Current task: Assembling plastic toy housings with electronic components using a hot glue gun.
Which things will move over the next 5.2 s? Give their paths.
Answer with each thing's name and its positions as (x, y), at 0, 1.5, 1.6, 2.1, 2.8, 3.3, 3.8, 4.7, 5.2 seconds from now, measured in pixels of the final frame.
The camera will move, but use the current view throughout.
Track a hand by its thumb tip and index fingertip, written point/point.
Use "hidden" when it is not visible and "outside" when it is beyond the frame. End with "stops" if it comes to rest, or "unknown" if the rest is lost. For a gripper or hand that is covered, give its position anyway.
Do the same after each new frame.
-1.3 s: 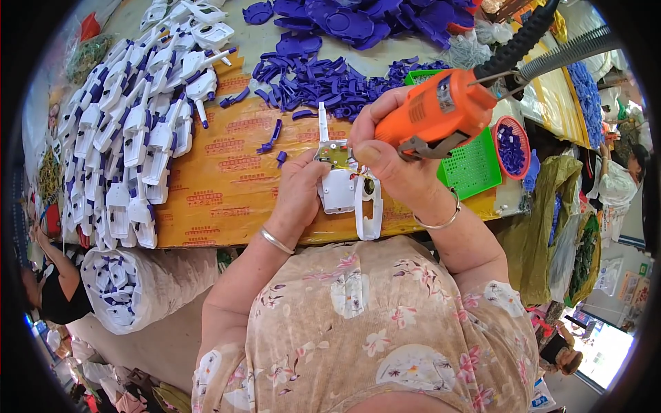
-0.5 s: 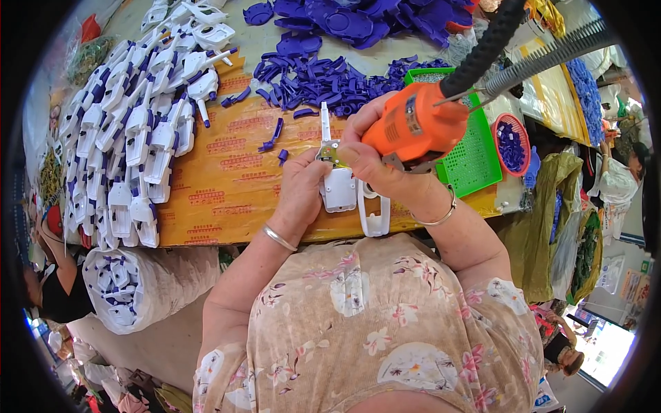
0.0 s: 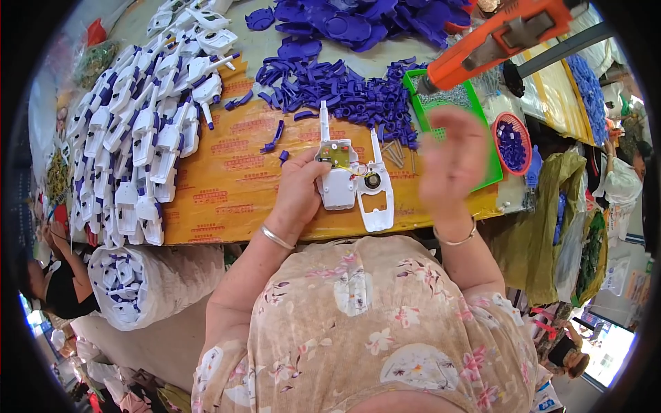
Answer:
white toy housing half with circuit board: (337, 173) (334, 183) (336, 183) (338, 183) (338, 187) (336, 189) stops
left hand: (327, 166)/(340, 147) (324, 172)/(324, 148) (324, 169)/(324, 148) (322, 170)/(324, 150) (326, 169)/(323, 155) (319, 167)/(321, 139) (323, 169)/(326, 146) (316, 171)/(316, 153) (314, 168)/(317, 157)
right hand: (422, 139)/(445, 111) (344, 165)/(343, 151) (345, 166)/(343, 151) (346, 168)/(343, 154) (344, 170)/(340, 156) (345, 171)/(341, 158) (345, 174)/(340, 160) stops

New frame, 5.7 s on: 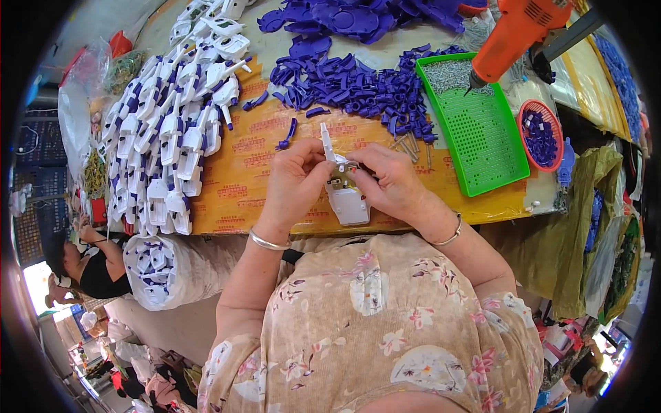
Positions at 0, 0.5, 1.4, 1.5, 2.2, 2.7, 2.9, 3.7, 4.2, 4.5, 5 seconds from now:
white toy housing half with circuit board: (346, 191) (348, 194) (328, 190) (328, 190) (330, 192) (329, 192) (327, 191) (325, 192) (327, 193) (320, 192) (340, 196)
white toy housing cover with speaker: (377, 203) (377, 203) (377, 203) (377, 203) (377, 203) (377, 203) (377, 203) (377, 203) (384, 202) (378, 182) (383, 204)
thin metal spring: hidden hidden hidden hidden hidden (396, 140) (403, 141) (390, 161) (394, 166) (396, 168) (400, 173)
thin metal spring: hidden hidden hidden hidden hidden (391, 142) (389, 134) (376, 157) stops
left hand: (332, 166)/(335, 153) (329, 161)/(336, 152) (321, 177)/(333, 159) (322, 178)/(334, 160) (325, 179)/(335, 161) (327, 181)/(330, 156) (325, 180)/(327, 156) (318, 177)/(311, 149) (330, 177)/(330, 164) (318, 173)/(314, 152) (342, 179)/(347, 162)
right hand: (355, 172)/(350, 160) (356, 173)/(352, 161) (425, 142)/(421, 137) (423, 144)/(420, 140) (407, 151)/(411, 149) (413, 145)/(407, 136) (414, 145)/(411, 134) (400, 168)/(395, 162) (408, 184)/(412, 178) (402, 173)/(409, 172) (411, 178)/(409, 172)

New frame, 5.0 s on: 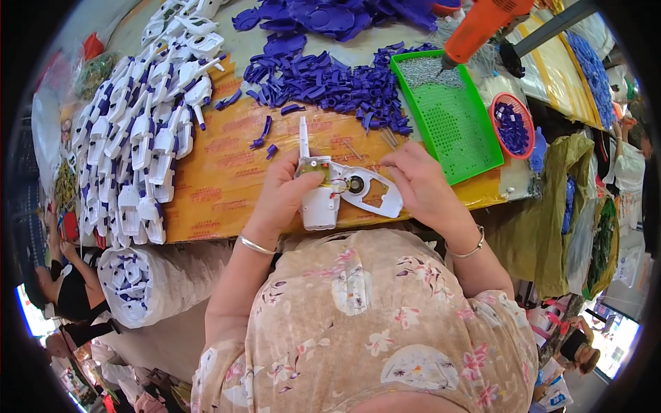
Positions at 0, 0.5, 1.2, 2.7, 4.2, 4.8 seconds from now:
white toy housing half with circuit board: (318, 193) (330, 201) stops
thin metal spring: (378, 166) (331, 163) (329, 151) stops
left hand: (320, 176)/(324, 158) (317, 161)/(337, 153) (324, 158)/(343, 158) (324, 155)/(338, 160) unknown
right hand: (389, 171)/(388, 165) (337, 160)/(334, 162) (339, 149)/(335, 144) (332, 143)/(328, 139) stops

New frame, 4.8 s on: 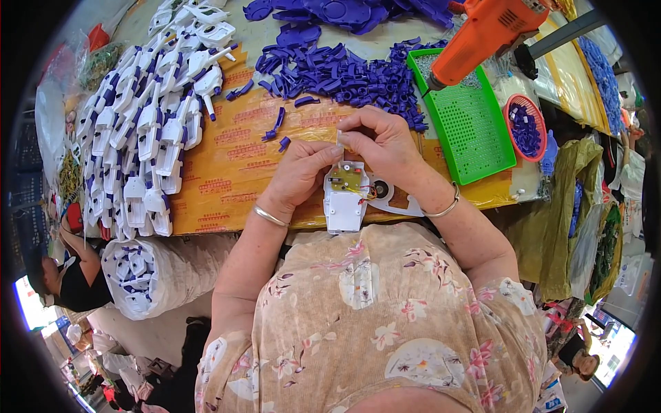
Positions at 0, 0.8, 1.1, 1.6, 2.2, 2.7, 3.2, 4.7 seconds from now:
orange electric screwdriver: (485, 33) (481, 35) (538, 78) (541, 93) (532, 92) (538, 91) (481, 116) (438, 107)
thin metal spring: (341, 144) (341, 141) (345, 139) (327, 138) (327, 139) (327, 138) (339, 134) (338, 134)
left hand: (338, 149)/(352, 155) (341, 150)/(353, 160) (342, 151)/(353, 161) (327, 147)/(338, 157) (328, 147)/(339, 156) (327, 146)/(339, 154) (340, 145)/(352, 151) (342, 145)/(354, 151)
right hand: (346, 137)/(343, 131) (473, 46)/(468, 20) (521, 105)/(503, 58) (508, 80)/(516, 81) (506, 76)/(514, 80) (510, 77)/(519, 82) (388, 162)/(401, 100) (330, 157)/(360, 100)

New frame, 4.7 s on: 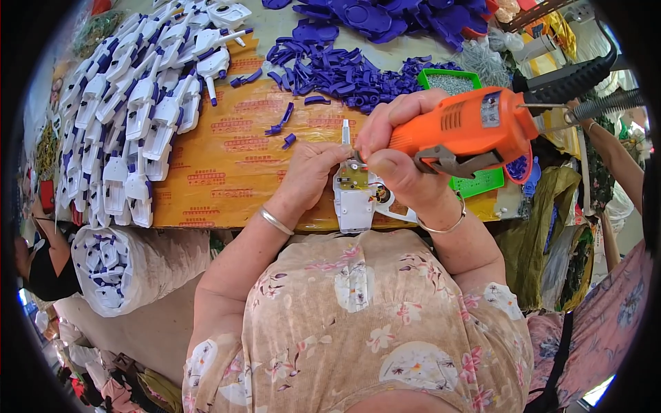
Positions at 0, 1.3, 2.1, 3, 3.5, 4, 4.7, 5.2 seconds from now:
orange electric screwdriver: (460, 130) (459, 151) (465, 154) (430, 150) (480, 133) (538, 90) stops
white toy housing half with circuit board: (353, 195) (355, 195) (354, 195) (347, 199) (351, 197) (341, 196) (321, 182) (333, 189)
thin metal spring: (346, 138) (344, 137) (344, 137) (349, 141) (351, 144) (338, 144) (325, 130) (338, 134)
small purple plastic button: hidden hidden hidden hidden hidden hidden (397, 129) (364, 147)
left hand: (350, 150)/(359, 158) (346, 148)/(355, 157) (346, 149)/(356, 158) (349, 147)/(360, 157) (352, 165)/(363, 161) (340, 197)/(347, 160) (319, 176)/(330, 151) (333, 179)/(344, 154)
right hand: (368, 164)/(399, 113) (371, 189)/(399, 129) (383, 201)/(403, 132) (341, 169)/(367, 138) (412, 159)/(423, 107) (460, 134)/(472, 123) (402, 131)/(404, 128) (372, 148)/(366, 135)

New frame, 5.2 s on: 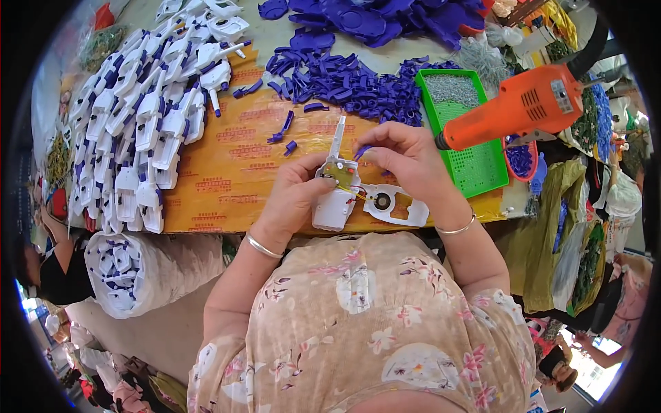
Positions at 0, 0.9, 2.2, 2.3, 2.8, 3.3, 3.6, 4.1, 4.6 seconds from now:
white toy housing half with circuit board: (335, 193) (338, 197) (324, 172) (332, 176) (338, 180) (326, 158) (332, 166) (341, 180) (335, 171)
white toy housing cover with speaker: (393, 204) (393, 204) (359, 150) (354, 154) (360, 156) (354, 197) (354, 206) (376, 162) (351, 168)
thin metal spring: (338, 139) (341, 142) (301, 123) hidden hidden hidden hidden (315, 127) hidden
small purple plastic button: (362, 151) (355, 165) (323, 131) (323, 131) (322, 130) (322, 128) (330, 131) (338, 135) (329, 128)
left hand: (335, 184)/(345, 158) (337, 186)/(348, 163) (327, 175)/(322, 137) (333, 174)/(329, 137) (349, 173)/(344, 144) (325, 157)/(331, 140) (333, 153)/(338, 146) (341, 168)/(347, 150) (341, 160)/(337, 139)
right hand: (370, 152)/(364, 139) (362, 163)/(352, 158) (357, 163)/(366, 152) (354, 169)/(361, 155) (363, 173)/(362, 137) (351, 214)/(351, 167) (355, 218)/(346, 175) (364, 179)/(360, 150) (340, 195)/(361, 146)

